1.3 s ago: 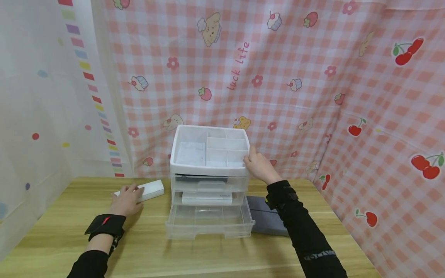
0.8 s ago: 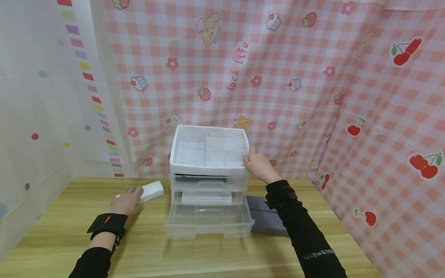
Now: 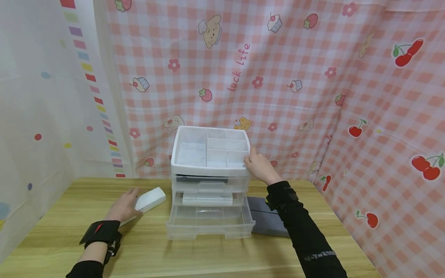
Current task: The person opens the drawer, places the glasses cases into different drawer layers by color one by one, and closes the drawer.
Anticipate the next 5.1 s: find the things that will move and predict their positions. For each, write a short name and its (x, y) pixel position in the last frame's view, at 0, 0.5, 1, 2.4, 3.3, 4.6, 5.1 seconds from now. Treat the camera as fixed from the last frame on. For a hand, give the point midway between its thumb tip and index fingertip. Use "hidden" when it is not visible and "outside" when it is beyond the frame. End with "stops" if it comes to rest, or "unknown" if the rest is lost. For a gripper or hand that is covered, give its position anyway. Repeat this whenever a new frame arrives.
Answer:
white rectangular glasses case: (143, 205) (139, 202) (136, 193) (172, 195) (209, 197) (211, 212) (210, 212)
left hand: (146, 200) (142, 197) (138, 191) (171, 196) (206, 196) (211, 208) (209, 209)

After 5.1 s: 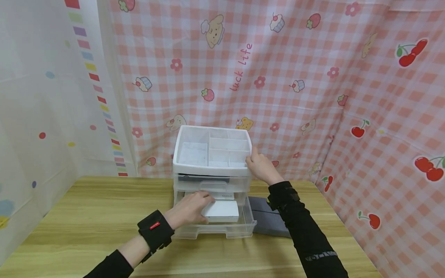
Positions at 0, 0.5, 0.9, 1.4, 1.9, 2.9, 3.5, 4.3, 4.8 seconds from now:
clear plastic drawer: (212, 221) (212, 221) (212, 221) (212, 220) (212, 218) (211, 203) (211, 200) stops
left hand: (211, 209) (222, 206) (233, 237) (224, 231) (221, 223) (219, 202) (218, 197) (215, 184) (182, 142)

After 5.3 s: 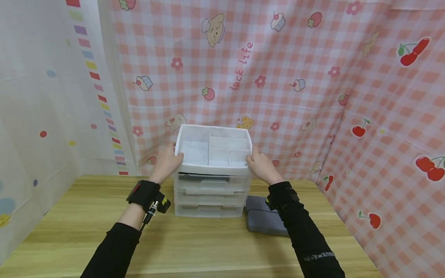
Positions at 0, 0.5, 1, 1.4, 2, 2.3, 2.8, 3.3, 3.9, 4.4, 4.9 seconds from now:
clear plastic drawer: (210, 211) (210, 211) (210, 211) (210, 211) (209, 211) (209, 211) (209, 216) (209, 224) (209, 232) stops
right hand: (247, 150) (250, 158) (239, 195) (222, 208) (218, 207) (217, 208) (217, 218) (218, 231) (216, 244) (215, 234) (243, 206)

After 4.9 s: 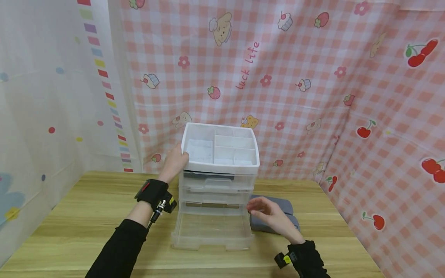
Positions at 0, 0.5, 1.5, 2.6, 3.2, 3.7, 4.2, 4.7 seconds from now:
gray glasses case: (271, 223) (271, 223) (273, 221) (273, 223) (276, 214) (265, 210) (237, 208) (220, 213)
right hand: (247, 204) (264, 207) (267, 218) (268, 219) (271, 212) (260, 208) (234, 206) (217, 210)

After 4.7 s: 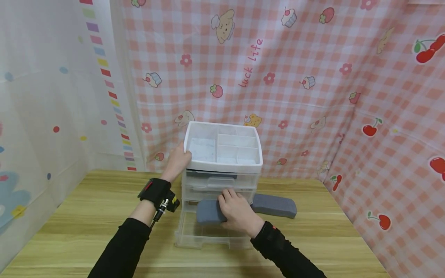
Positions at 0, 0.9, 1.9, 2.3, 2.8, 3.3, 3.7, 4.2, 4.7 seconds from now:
gray glasses case: (222, 212) (215, 225) (213, 211) stops
right hand: (220, 209) (214, 221) (219, 208) (217, 208) (232, 208) (257, 201) (262, 201) (264, 201) (267, 205)

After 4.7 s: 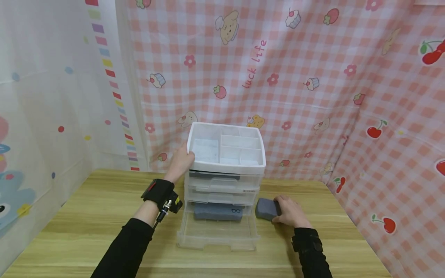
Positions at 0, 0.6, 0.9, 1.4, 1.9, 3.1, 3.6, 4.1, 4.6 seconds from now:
gray glasses case: (278, 211) (283, 212) (280, 211) (251, 211) (225, 219) (217, 226) (217, 226) (216, 220) (216, 220)
right hand: (270, 207) (275, 209) (272, 208) (244, 208) (219, 218) (213, 224) (214, 222) (212, 229) (207, 238)

